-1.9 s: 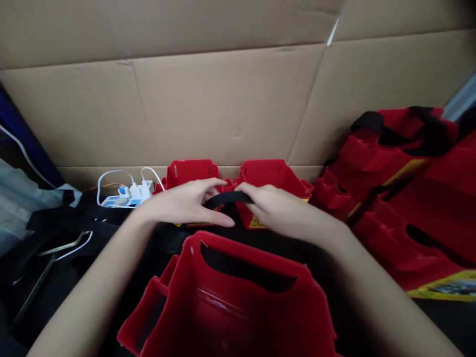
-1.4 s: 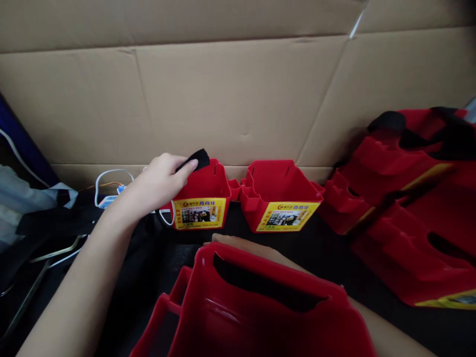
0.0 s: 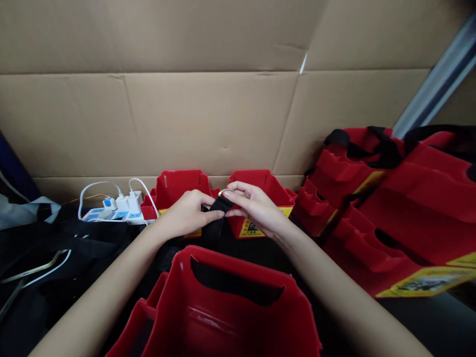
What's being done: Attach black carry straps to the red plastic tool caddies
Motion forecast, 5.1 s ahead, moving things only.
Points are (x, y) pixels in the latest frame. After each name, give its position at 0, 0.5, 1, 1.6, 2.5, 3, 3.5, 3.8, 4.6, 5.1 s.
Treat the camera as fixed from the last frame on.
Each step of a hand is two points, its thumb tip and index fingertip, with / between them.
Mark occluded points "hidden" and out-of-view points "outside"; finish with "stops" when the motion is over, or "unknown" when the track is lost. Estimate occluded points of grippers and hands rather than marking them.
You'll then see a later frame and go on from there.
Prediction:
black carry strap with metal rings: (219, 204) (216, 195) (215, 198) (212, 208) (227, 198) (233, 194) (231, 209) (238, 211) (233, 208) (239, 194)
left hand: (225, 213)/(223, 220) (221, 197)/(222, 184) (220, 195)/(215, 182) (221, 199)/(216, 194) (224, 203)/(217, 202) (228, 204)/(218, 202) (221, 205)/(222, 205) (221, 205)/(225, 210) (226, 211)/(212, 210) (224, 211)/(212, 206)
right hand: (223, 192)/(228, 193) (226, 191)/(230, 197) (231, 185)/(221, 186) (219, 198)/(215, 197) (232, 184)/(234, 190) (269, 163)/(270, 164) (231, 200)/(235, 202) (231, 205)/(228, 200) (234, 196)/(228, 200) (269, 168)/(273, 161)

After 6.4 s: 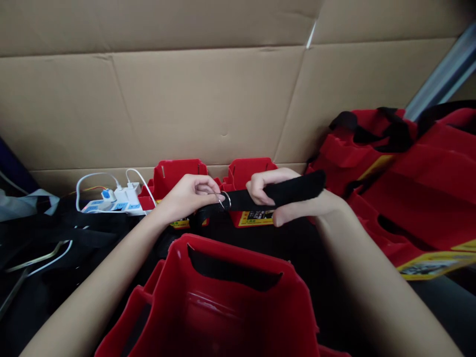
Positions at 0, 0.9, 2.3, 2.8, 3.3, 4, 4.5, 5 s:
black carry strap with metal rings: (242, 198) (224, 198) (222, 196) (228, 192) (232, 192) (222, 181) (210, 186) (221, 201)
left hand: (226, 198)/(220, 194) (224, 196)/(226, 191) (215, 194)/(218, 192) (226, 197)/(225, 189) (229, 198)/(223, 195) (205, 176)/(195, 175) (174, 182)/(170, 182) (218, 207)/(211, 210)
right hand: (280, 231)/(265, 202) (227, 200)/(222, 194) (218, 194)/(227, 199) (224, 190)/(239, 195) (225, 184)/(249, 192) (222, 191)/(224, 176) (223, 197)/(220, 185) (227, 210)/(218, 201)

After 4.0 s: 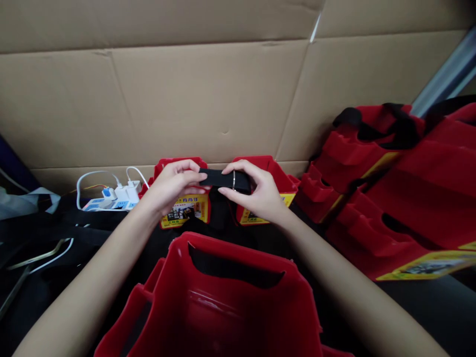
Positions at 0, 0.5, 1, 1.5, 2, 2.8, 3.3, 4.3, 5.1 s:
red plastic tool caddy: (227, 297) (227, 297) (227, 297) (227, 297) (227, 297) (227, 329) (243, 308) (249, 318) (225, 327)
black carry strap with metal rings: (223, 179) (210, 184) (222, 199) (220, 195) (219, 185) (220, 83) (216, 245) (240, 284) (238, 234)
left hand: (206, 173)/(196, 173) (174, 180)/(170, 180) (219, 205)/(212, 208) (213, 197)/(203, 200) (203, 194)/(191, 186) (240, 58)/(227, 58) (200, 304)/(229, 330) (241, 288)/(262, 287) (214, 250)/(202, 253)
right hand: (222, 189)/(225, 174) (224, 195)/(221, 184) (228, 209)/(219, 199) (227, 203)/(221, 190) (240, 182)/(239, 187) (252, 244)/(252, 185) (240, 235)/(225, 206) (268, 242)/(237, 226) (251, 203)/(249, 207)

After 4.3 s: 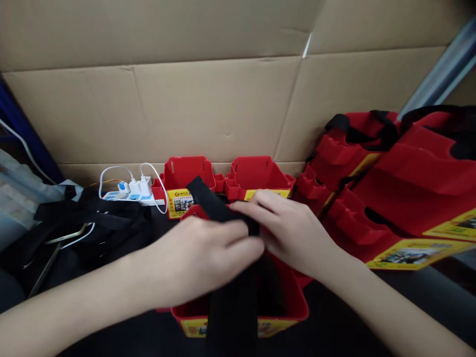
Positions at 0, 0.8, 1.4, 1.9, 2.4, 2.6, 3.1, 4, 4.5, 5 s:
red plastic tool caddy: (242, 278) (223, 288) (223, 289) (223, 263) (223, 256) (225, 256) (225, 258) (228, 256) (233, 256) (278, 251)
black carry strap with metal rings: (234, 248) (236, 220) (238, 224) (233, 215) (228, 221) (219, 208) (226, 208) (233, 213) (231, 213) (278, 214)
left hand: (234, 245)/(251, 248) (215, 226)/(206, 229) (202, 235)/(206, 235) (205, 215)/(208, 221) (178, 221)/(179, 206) (186, 214)/(181, 214) (175, 218)/(184, 208) (166, 218)/(197, 215) (203, 287)/(208, 239) (240, 287)/(248, 262)
right hand: (259, 220)/(235, 209) (248, 194)/(247, 198) (253, 225)/(246, 202) (245, 238)/(244, 240) (249, 254)/(238, 255) (224, 229)/(237, 218) (223, 215)/(214, 203) (232, 209)/(219, 187) (245, 226)/(239, 189) (305, 294)/(296, 281)

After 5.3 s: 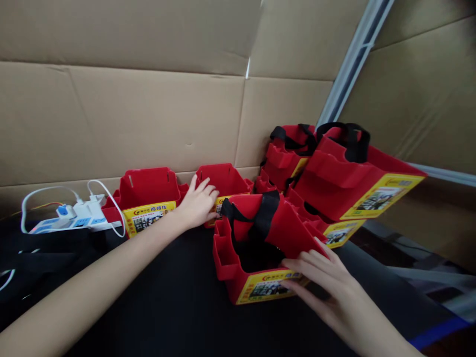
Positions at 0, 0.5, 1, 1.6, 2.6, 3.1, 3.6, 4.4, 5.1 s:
red plastic tool caddy: (266, 250) (254, 231) (232, 197) (216, 189) stops
black carry strap with metal rings: (264, 216) (252, 206) (230, 181) (208, 172) stops
red plastic tool caddy: (222, 188) (217, 132) (164, 251) (181, 234) (176, 262) stops
black carry strap with metal rings: hidden hidden hidden hidden (92, 179) (180, 143) (154, 179) (196, 182) (207, 185)
left hand: (214, 205)/(217, 192) (201, 159)/(192, 152) (115, 306)/(116, 300) (156, 273)/(159, 260) (86, 171)/(77, 183) (89, 165)/(95, 175) (147, 178)/(151, 189) (142, 179)/(142, 179) (146, 203)/(149, 206)
right hand: (288, 281)/(284, 265) (268, 252)/(261, 238) (239, 206)/(238, 199) (227, 230)/(218, 205) (180, 217)/(170, 168) (248, 137)/(241, 129) (165, 198)/(152, 151) unknown

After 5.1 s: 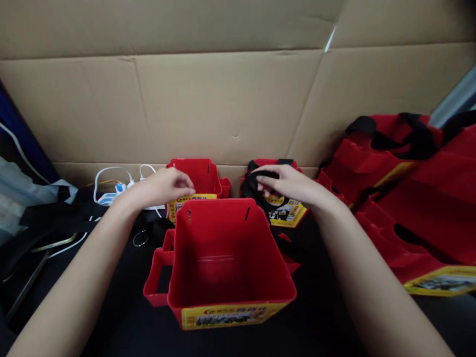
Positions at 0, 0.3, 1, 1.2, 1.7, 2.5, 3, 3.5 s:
red plastic tool caddy: (225, 263) (225, 263) (225, 263) (225, 263) (225, 263) (197, 261) (197, 260) (216, 258)
black carry strap with metal rings: (257, 183) (241, 179) (232, 180) (242, 163) (231, 182) (255, 214) (243, 204) (249, 207)
left hand: (193, 194)/(195, 197) (240, 189)/(237, 177) (234, 177)/(231, 163) (213, 174)/(213, 164) (228, 184)/(235, 172) (195, 205)/(205, 202) (195, 204)/(205, 202) (203, 201)/(215, 202)
right hand: (255, 177)/(249, 179) (236, 174)/(230, 175) (251, 160)/(237, 164) (270, 163)/(262, 162) (232, 188)/(223, 185) (244, 213)/(233, 216) (232, 212)/(226, 216) (245, 210)/(242, 210)

